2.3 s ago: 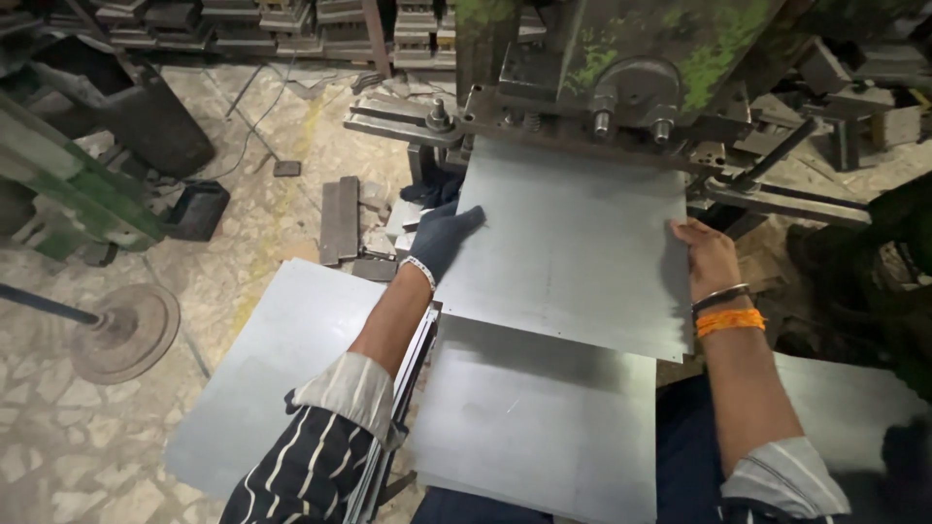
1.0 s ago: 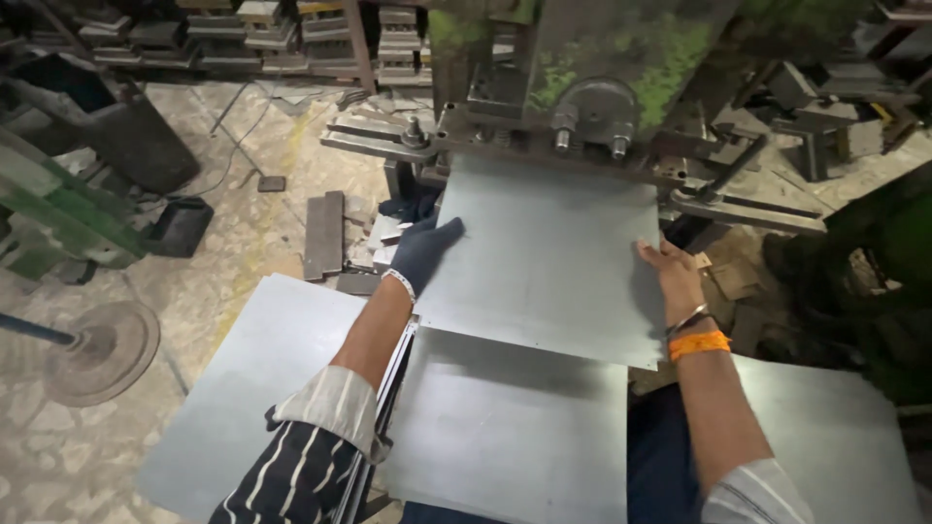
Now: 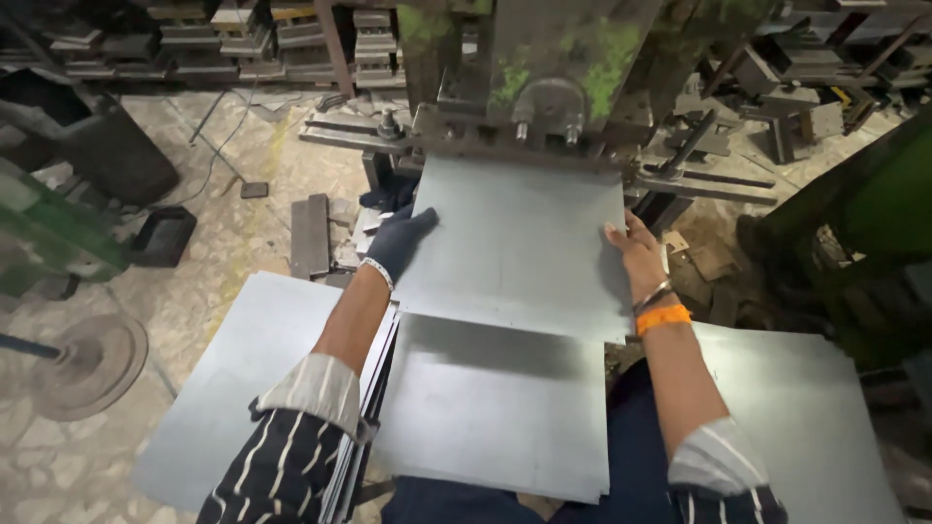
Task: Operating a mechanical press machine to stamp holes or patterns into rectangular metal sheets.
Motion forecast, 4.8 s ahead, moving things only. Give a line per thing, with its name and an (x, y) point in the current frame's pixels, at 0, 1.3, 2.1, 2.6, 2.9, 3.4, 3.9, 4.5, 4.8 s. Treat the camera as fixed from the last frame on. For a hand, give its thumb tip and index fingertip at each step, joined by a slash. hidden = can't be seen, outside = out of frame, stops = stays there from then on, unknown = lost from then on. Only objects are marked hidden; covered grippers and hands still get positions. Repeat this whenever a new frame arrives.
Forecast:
rectangular metal sheet: (517, 239) (495, 367) (499, 381) stops
rectangular metal sheet: (240, 381) (240, 381) (220, 375) (204, 375) (271, 331) (508, 294) (523, 226) (518, 230) (511, 228)
left hand: (437, 216)/(426, 208) (418, 332)/(403, 313) (205, 341)/(156, 366) (105, 339)/(100, 369) (185, 335)/(184, 335) (423, 309)/(410, 274) (432, 215)/(421, 205) (437, 208)/(425, 204) (434, 206)/(419, 203)
right hand: (609, 228)/(613, 213) (532, 362)/(562, 320) (325, 378)/(324, 366) (325, 364)/(335, 326) (404, 335)/(407, 322) (604, 315)/(605, 287) (607, 227)/(611, 213) (605, 220)/(610, 212) (598, 222)/(603, 216)

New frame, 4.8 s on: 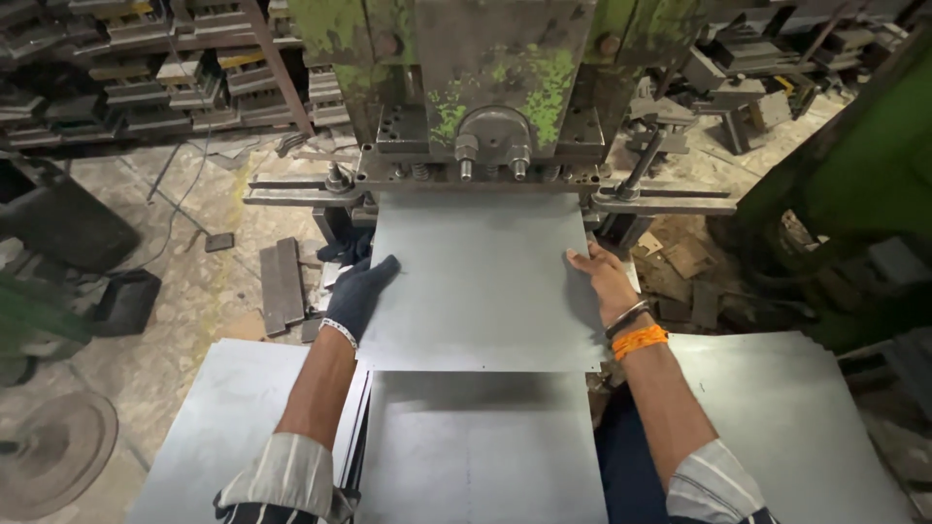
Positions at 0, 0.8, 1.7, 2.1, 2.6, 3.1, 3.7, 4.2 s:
rectangular metal sheet: (481, 274) (484, 278) (486, 431) (436, 437) (433, 451) stops
rectangular metal sheet: (233, 437) (233, 437) (233, 437) (233, 437) (205, 480) (192, 491) (115, 516) (154, 464)
left hand: (398, 262)/(383, 258) (404, 266)/(391, 255) (419, 380)/(379, 350) (383, 395)/(367, 362) (194, 440)/(128, 452) (126, 478)/(103, 515) (93, 478)/(69, 493) (65, 468)/(82, 485)
right hand: (568, 256)/(572, 248) (573, 261)/(574, 249) (567, 376)/(599, 351) (528, 382)/(559, 342) (286, 468)/(276, 442) outside/(299, 474) outside/(303, 474) (324, 406)/(333, 369)

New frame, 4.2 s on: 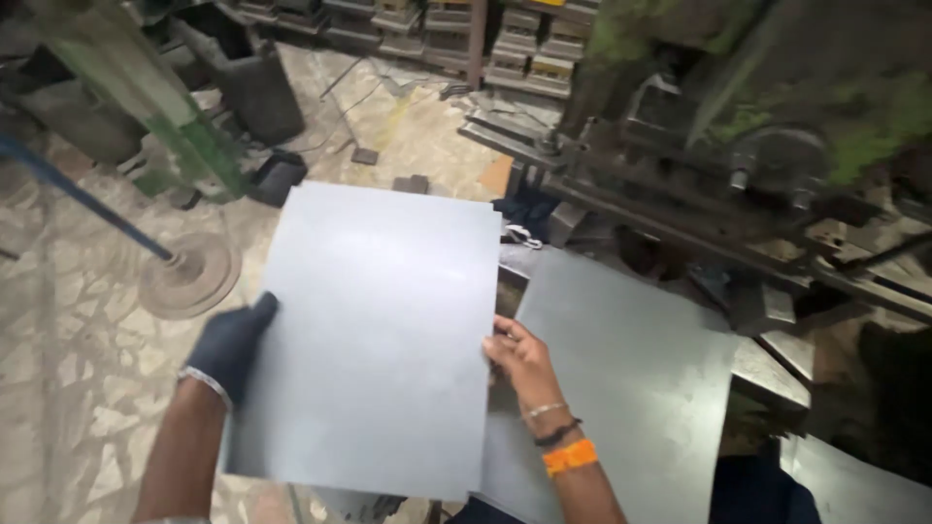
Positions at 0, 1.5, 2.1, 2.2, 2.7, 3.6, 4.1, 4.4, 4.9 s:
rectangular metal sheet: (371, 338) (669, 306) (661, 289) (665, 287) (673, 291) (668, 286) (669, 289) (671, 290) (661, 296)
left hand: (272, 303)/(269, 323) (599, 265)/(585, 249) (617, 232)/(592, 227) (618, 231)/(594, 226) stops
right hand: (487, 348)/(496, 317) (793, 322)/(794, 307) (782, 293)/(787, 290) (780, 292)/(784, 296) (794, 297)/(798, 301) (782, 288)/(786, 291) (784, 287)/(786, 292) (784, 288)/(789, 294) (777, 294)/(781, 299)

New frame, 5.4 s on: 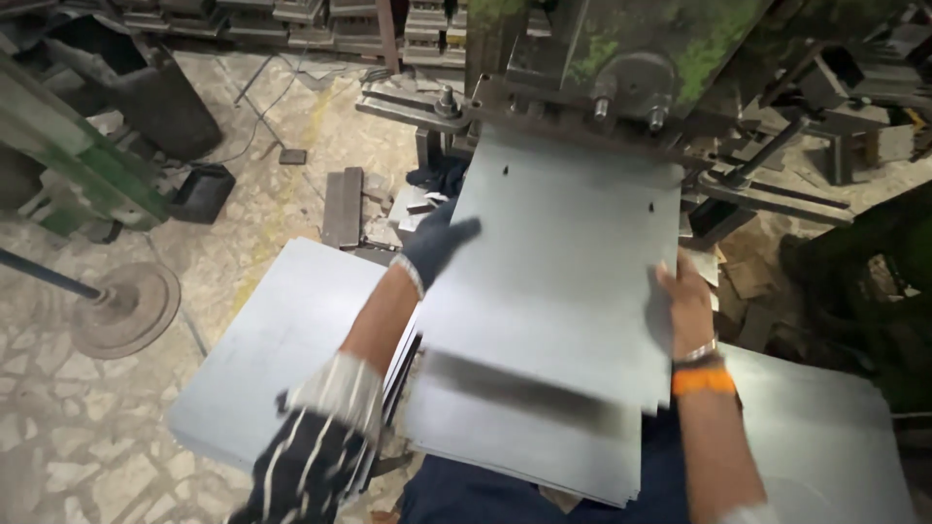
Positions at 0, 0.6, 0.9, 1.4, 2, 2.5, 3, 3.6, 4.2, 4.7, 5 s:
rectangular metal sheet: (561, 265) (539, 357) (534, 356) (572, 373) stops
rectangular metal sheet: (277, 349) (277, 349) (277, 349) (277, 349) (284, 350) (259, 304) (454, 301) (568, 246) (563, 218) stops
left hand: (493, 227)/(472, 203) (453, 295)/(435, 269) (485, 302)/(451, 260) (374, 277)/(362, 264) (229, 318)/(196, 340) (144, 274)/(134, 317) (356, 286)/(349, 265) (488, 225)/(462, 207) (488, 177)/(475, 171) (500, 175)/(485, 167) (497, 175)/(483, 169)
right hand: (659, 271)/(664, 249) (641, 362)/(672, 338) (615, 358)/(649, 347) (408, 318)/(404, 294) (355, 386)/(345, 360) (349, 326)/(356, 284) (554, 317)/(570, 301) (658, 264)/(658, 247) (657, 216)/(662, 211) stops

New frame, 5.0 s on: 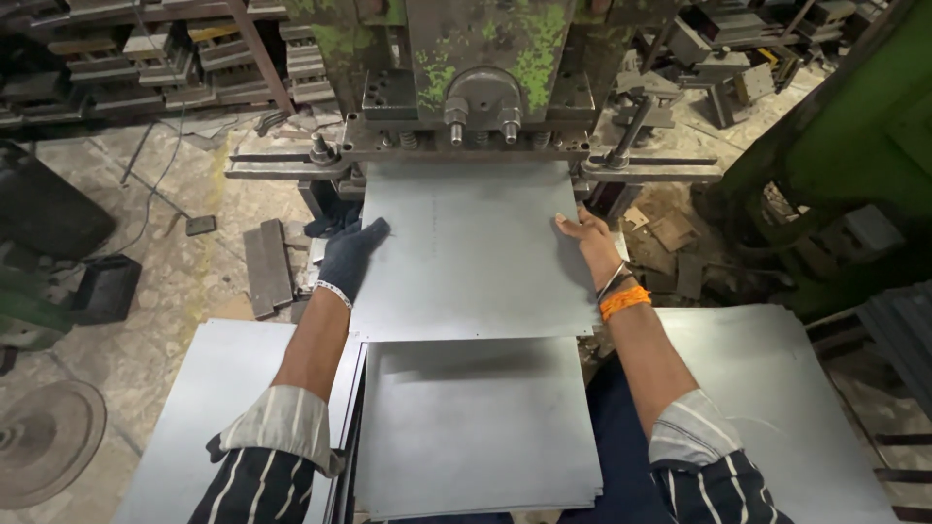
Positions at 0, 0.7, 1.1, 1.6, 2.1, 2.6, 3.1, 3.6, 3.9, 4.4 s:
rectangular metal sheet: (472, 245) (473, 246) (472, 299) (468, 362) (486, 363) (505, 341) stops
rectangular metal sheet: (226, 405) (226, 405) (226, 405) (226, 405) (226, 405) (226, 405) (226, 405) (226, 405) (153, 450) (169, 446)
left hand: (389, 222)/(376, 216) (394, 217)/(377, 215) (381, 307)/(358, 289) (359, 368)/(338, 348) (392, 347)/(365, 321) (238, 371)/(214, 358) (185, 394)/(140, 424) (253, 358)/(202, 340) (198, 388)/(148, 392) (156, 405)/(121, 431)
right hand: (558, 218)/(561, 210) (556, 214)/(559, 205) (555, 303)/(569, 268) (546, 365)/(570, 323) (532, 348)/(562, 309) (292, 405)/(280, 372) (287, 454)/(286, 411) (295, 433)/(299, 407) (282, 439)/(284, 399) (294, 458)/(287, 413)

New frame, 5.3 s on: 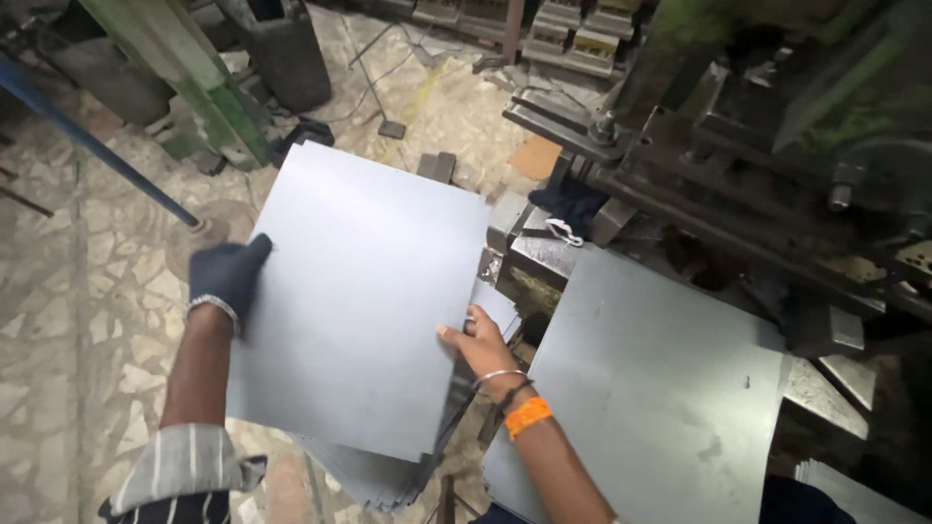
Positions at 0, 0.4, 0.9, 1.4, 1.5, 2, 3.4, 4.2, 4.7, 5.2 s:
rectangular metal sheet: (357, 298) (485, 327) (667, 349) (742, 358) (745, 358) (735, 310) (733, 305) (735, 308) (734, 307) (677, 444)
left hand: (269, 243)/(257, 268) (371, 317)/(381, 308) (596, 311)/(570, 287) (635, 307)/(629, 287) (652, 315)/(642, 286) (642, 263)/(629, 252) (650, 248)/(642, 255) (647, 247)/(638, 254) (657, 243)/(640, 241) (604, 388)/(580, 350)
right hand: (444, 333)/(469, 303) (626, 344)/(632, 317) (801, 388)/(806, 369) (867, 405)/(862, 382) (868, 399)/(865, 377) (870, 341)/(866, 329) (865, 343)/(854, 323) (863, 337)/(851, 325) (866, 317)/(863, 314) (817, 503)/(824, 475)

